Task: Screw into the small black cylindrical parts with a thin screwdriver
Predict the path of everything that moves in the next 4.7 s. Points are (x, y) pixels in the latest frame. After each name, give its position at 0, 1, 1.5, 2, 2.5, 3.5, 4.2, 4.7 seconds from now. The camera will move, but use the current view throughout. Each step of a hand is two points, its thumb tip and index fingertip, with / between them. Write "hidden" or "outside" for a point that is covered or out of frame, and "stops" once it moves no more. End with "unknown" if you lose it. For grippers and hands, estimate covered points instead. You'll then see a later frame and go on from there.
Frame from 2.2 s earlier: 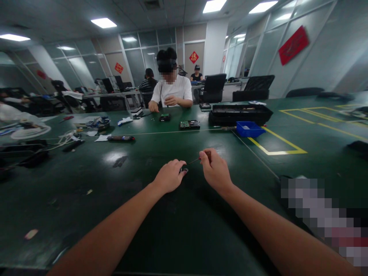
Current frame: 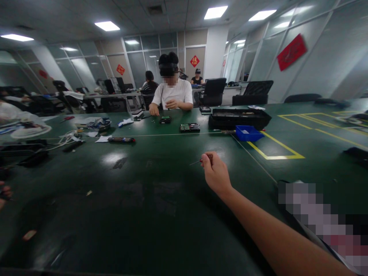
thin screwdriver with red handle: (200, 161) (200, 161) (200, 161) (201, 161) (200, 161) (195, 164) (194, 164) (195, 167)
black cylindrical part with silver rim: hidden hidden hidden hidden (159, 158) (175, 167) stops
right hand: (203, 155)/(201, 158) (203, 155)/(201, 159) (202, 155)/(201, 158) (204, 155)/(202, 158) (203, 156)/(201, 159) (199, 159)/(196, 160) (195, 160)/(197, 166) (198, 161)/(194, 161)

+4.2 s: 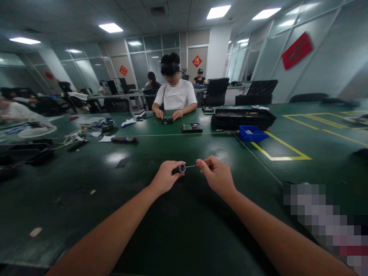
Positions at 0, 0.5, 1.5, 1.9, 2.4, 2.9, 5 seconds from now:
thin screwdriver with red handle: (197, 165) (197, 167) (199, 163) (204, 163) (208, 158) stops
left hand: (183, 173)/(186, 164) (183, 174)/(186, 164) (183, 171)/(187, 162) (183, 174)/(187, 165) (192, 173)/(188, 167) (199, 175)/(197, 173) unknown
right hand: (198, 160)/(200, 166) (201, 161)/(197, 161) (206, 154)/(202, 160) (209, 153)/(206, 159) (214, 152)/(210, 155) stops

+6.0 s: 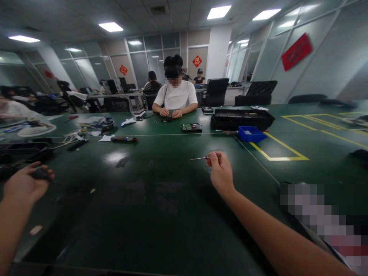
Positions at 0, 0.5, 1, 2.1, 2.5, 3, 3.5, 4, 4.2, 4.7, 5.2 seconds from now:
thin screwdriver with red handle: (205, 158) (206, 158) (207, 158) (197, 162) (197, 162) (197, 165) (197, 166) (200, 162) (203, 163) (199, 163) (197, 165)
black cylindrical part with silver rim: hidden (124, 154) (180, 166) stops
right hand: (212, 152)/(208, 156) (212, 152)/(208, 156) (213, 152)/(209, 155) (200, 157)/(198, 159) (200, 158)/(198, 160) (198, 161)/(196, 163) (200, 160)/(196, 163) (205, 154)/(203, 159) (208, 155)/(206, 159) (202, 155)/(200, 161) (198, 162)/(197, 163)

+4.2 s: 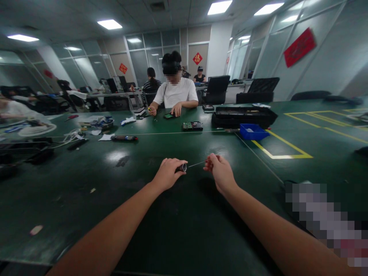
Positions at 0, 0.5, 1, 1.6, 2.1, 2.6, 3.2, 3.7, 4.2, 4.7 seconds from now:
thin screwdriver with red handle: (205, 162) (201, 162) (198, 164) (197, 163) (204, 162) (200, 161) (199, 164) stops
right hand: (209, 153)/(207, 157) (203, 154)/(202, 160) (200, 160)/(198, 162) (200, 158)/(199, 158) (210, 153)/(207, 158) (203, 155)/(201, 159) (201, 159)/(200, 161) stops

